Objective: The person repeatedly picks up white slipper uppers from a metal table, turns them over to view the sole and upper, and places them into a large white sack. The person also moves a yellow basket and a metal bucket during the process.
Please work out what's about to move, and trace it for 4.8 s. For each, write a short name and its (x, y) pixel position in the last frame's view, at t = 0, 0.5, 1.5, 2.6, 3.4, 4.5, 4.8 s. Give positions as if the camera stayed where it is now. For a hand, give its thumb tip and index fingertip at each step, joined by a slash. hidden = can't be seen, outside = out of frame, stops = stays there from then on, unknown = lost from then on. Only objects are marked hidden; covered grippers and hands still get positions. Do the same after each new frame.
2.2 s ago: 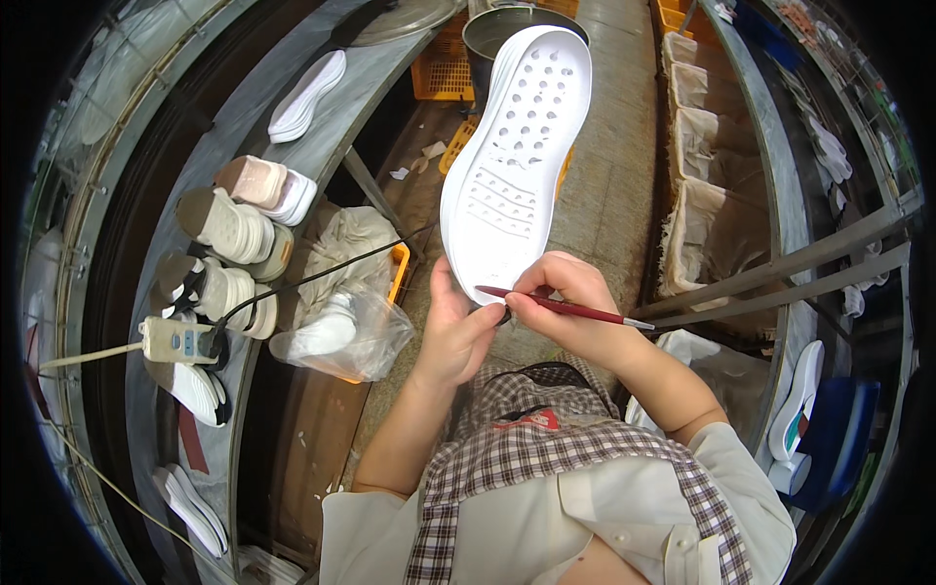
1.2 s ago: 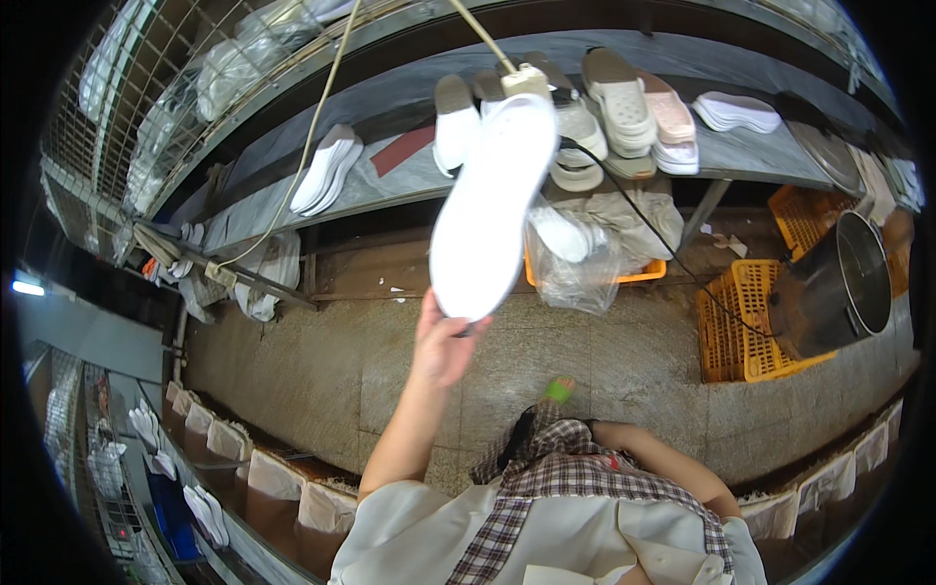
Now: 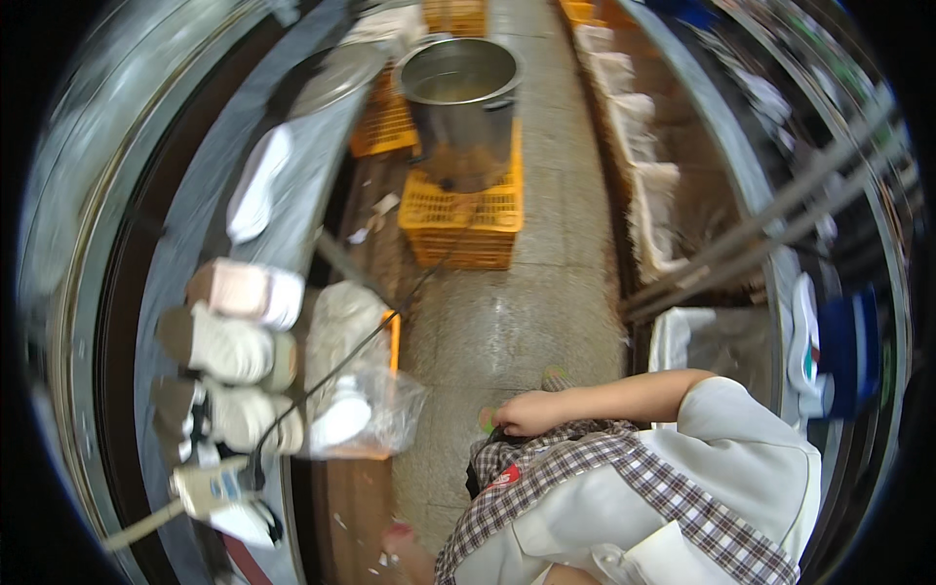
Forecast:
stack of white soles with black heels: hidden hidden (817, 161) (803, 220) (747, 118) (718, 84) (698, 68)
left hand: (377, 527)/(385, 526) (478, 320)/(470, 314) (624, 225)/(627, 217) (609, 189)/(606, 187) (722, 144)/(721, 135) (687, 103)/(694, 118) (664, 86)/(667, 100)
right hand: (510, 433)/(499, 426) (616, 348)/(607, 339) (719, 201)/(718, 198) (817, 222)/(814, 231) (720, 159)/(732, 182) (716, 134)/(703, 142) (694, 110)/(698, 125)

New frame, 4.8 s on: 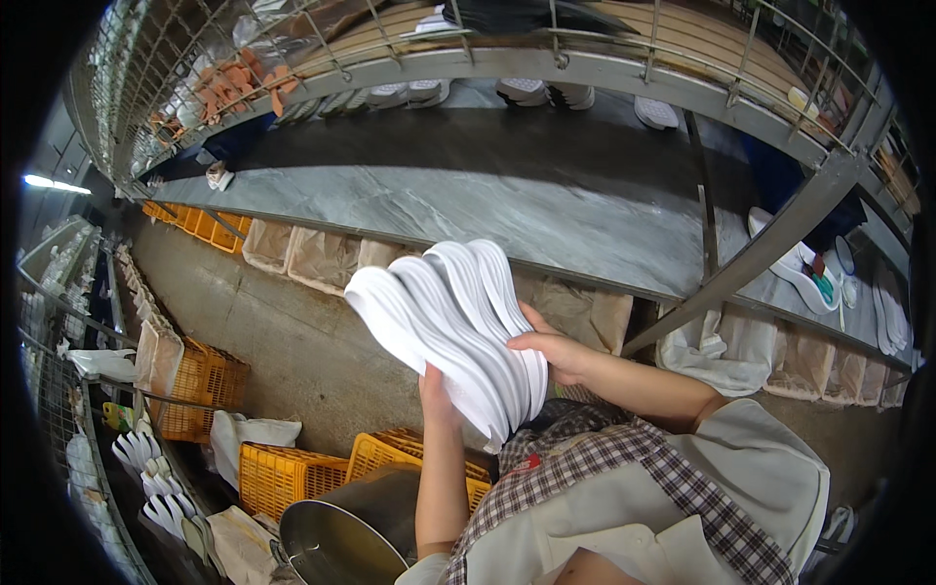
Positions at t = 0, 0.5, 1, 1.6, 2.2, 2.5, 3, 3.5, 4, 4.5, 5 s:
stack of white soles with black heels: (453, 336) (468, 358) (492, 381) (482, 383) (478, 382) (455, 352) (550, 252) (600, 202) (618, 205) stops
left hand: (429, 352)/(441, 331) (430, 356)/(468, 345) (451, 373)/(494, 373) (443, 373)/(487, 368) (439, 376)/(485, 370) (434, 355)/(460, 337) (544, 256)/(537, 241) (590, 197)/(583, 190) (563, 194)/(544, 185) (440, 339)/(431, 336) (449, 413)/(448, 412)
right hand: (508, 341)/(508, 304) (509, 341)/(495, 359) (530, 358)/(512, 382) (522, 352)/(503, 379) (521, 347)/(510, 372) (525, 324)/(501, 339) (606, 257)/(577, 263) (618, 230)/(611, 235) (607, 331)/(603, 332) (532, 395)/(529, 391) (461, 419)/(460, 416)

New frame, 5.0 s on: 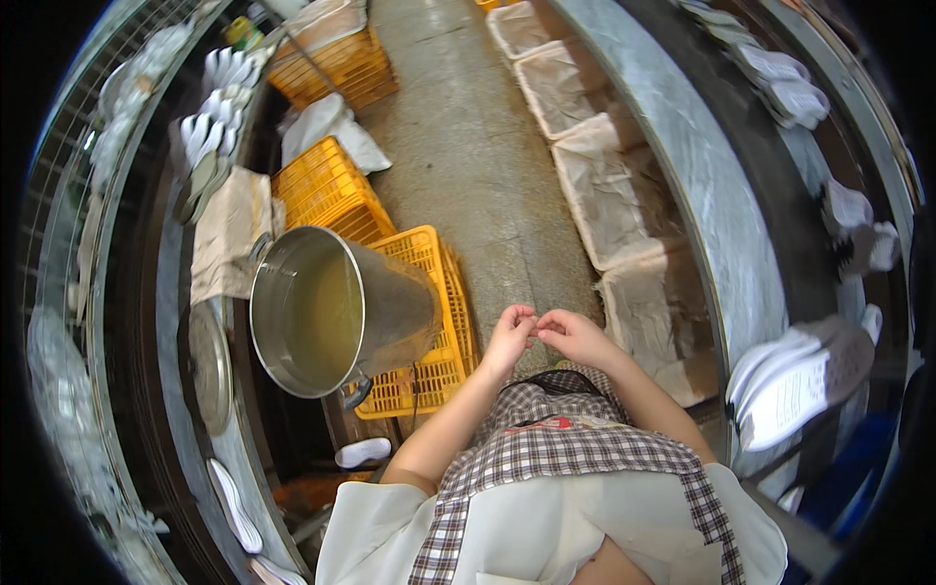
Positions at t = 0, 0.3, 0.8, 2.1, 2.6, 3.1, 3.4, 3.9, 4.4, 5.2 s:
yellow plastic crate: (329, 193) (329, 193) (329, 193) (324, 184) (345, 181) (399, 181) (448, 185) stops
large white woven sack: (331, 130) (331, 130) (331, 130) (331, 130) (331, 130) (331, 130) (331, 130) (341, 161) (339, 166) (334, 160)
left hand: (534, 316)/(532, 312) (488, 290)/(485, 288) (430, 174)/(426, 176) (329, 170)/(332, 177) (370, 112)/(373, 114) (455, 105)/(454, 107) (485, 100)/(486, 103) (453, 95)/(452, 102) (429, 96)/(431, 106) (409, 96)/(409, 106)
right hand: (539, 334)/(538, 329) (497, 280)/(496, 280) (493, 164)/(493, 166) (341, 89)/(342, 94) (323, 128)/(321, 134) (404, 121)/(394, 124) (400, 109)/(402, 110) (361, 138)/(364, 132) (286, 181)/(285, 187) (326, 132)/(327, 134)

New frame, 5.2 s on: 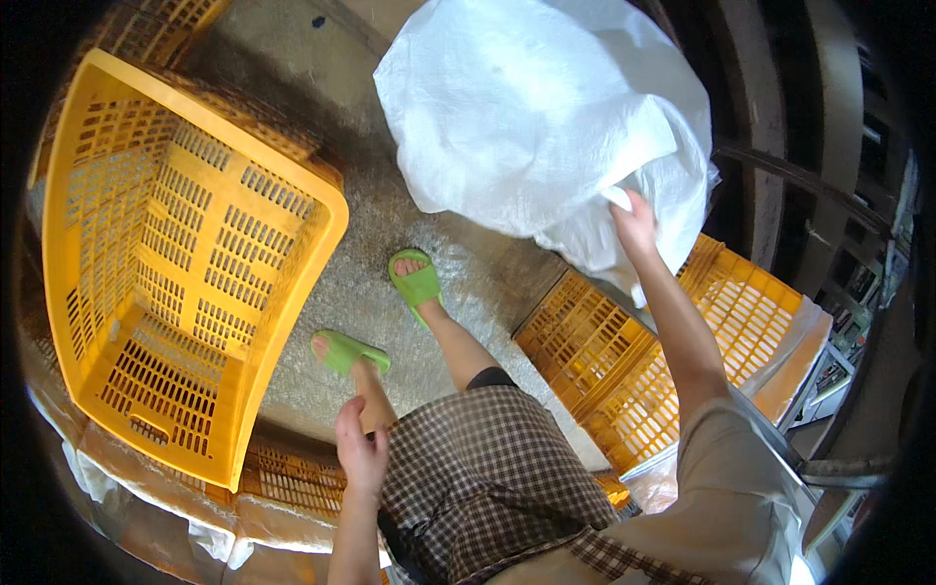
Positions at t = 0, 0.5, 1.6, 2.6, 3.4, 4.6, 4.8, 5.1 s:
large white woven sack: (544, 132) (726, 560) hidden hidden (106, 330) (162, 340) (193, 316) (217, 316)
left hand: (384, 424)/(361, 401) (498, 333)/(424, 185) (251, 524)/(237, 509) (127, 507)/(123, 499) (67, 398)/(63, 393) (283, 503)/(269, 490) (287, 473)/(274, 457) (288, 475)/(273, 455)
right hand: (613, 204)/(609, 198) (642, 510)/(666, 454) (171, 495)/(161, 450) unknown

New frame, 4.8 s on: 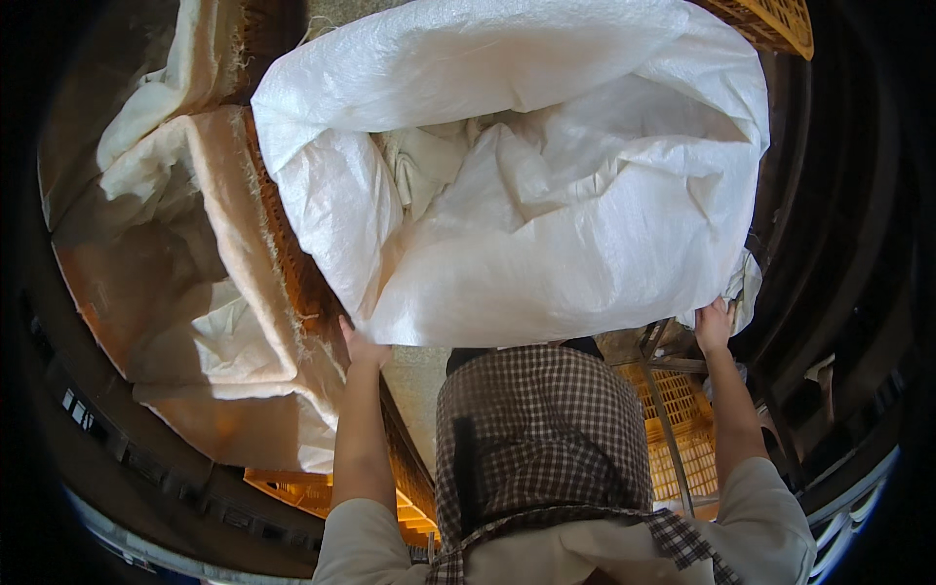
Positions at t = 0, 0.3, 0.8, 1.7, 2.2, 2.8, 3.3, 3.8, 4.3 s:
large white woven sack: (512, 178) (510, 193) (535, 178) (789, 336) (789, 336) (620, 167) (694, 146) (710, 186) (825, 227)
beige cloth: (424, 161) (424, 161) (450, 149) (656, 327) (728, 369) (732, 353) stops
left hand: (387, 333)/(383, 310) (372, 332)/(371, 304) (424, 217)/(438, 181) (588, 471)/(605, 448) (557, 368)/(565, 345) (441, 113)/(434, 83) (353, 234)/(316, 203) (353, 256)/(347, 223) (741, 229)/(737, 202)
right hand: (698, 313)/(699, 295) (675, 281)/(675, 264) (671, 310)/(676, 295) (635, 399)/(630, 338) (703, 400)/(717, 397) (587, 212)/(587, 185) (719, 215)/(743, 194) (774, 242)/(775, 235) (899, 283)/(914, 289)

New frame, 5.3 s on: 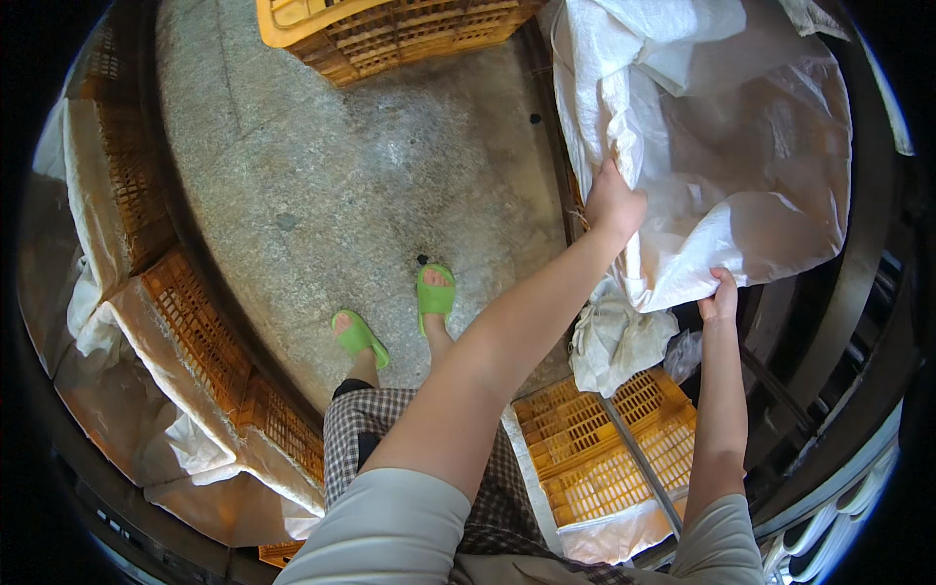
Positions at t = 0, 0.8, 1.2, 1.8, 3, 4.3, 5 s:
left hand: (636, 191)/(614, 165) (257, 321)/(251, 337) (240, 481)/(204, 448) (48, 385)/(49, 369) unknown
right hand: (710, 268)/(709, 252) (619, 355)/(613, 370) (559, 388)/(562, 364) unknown

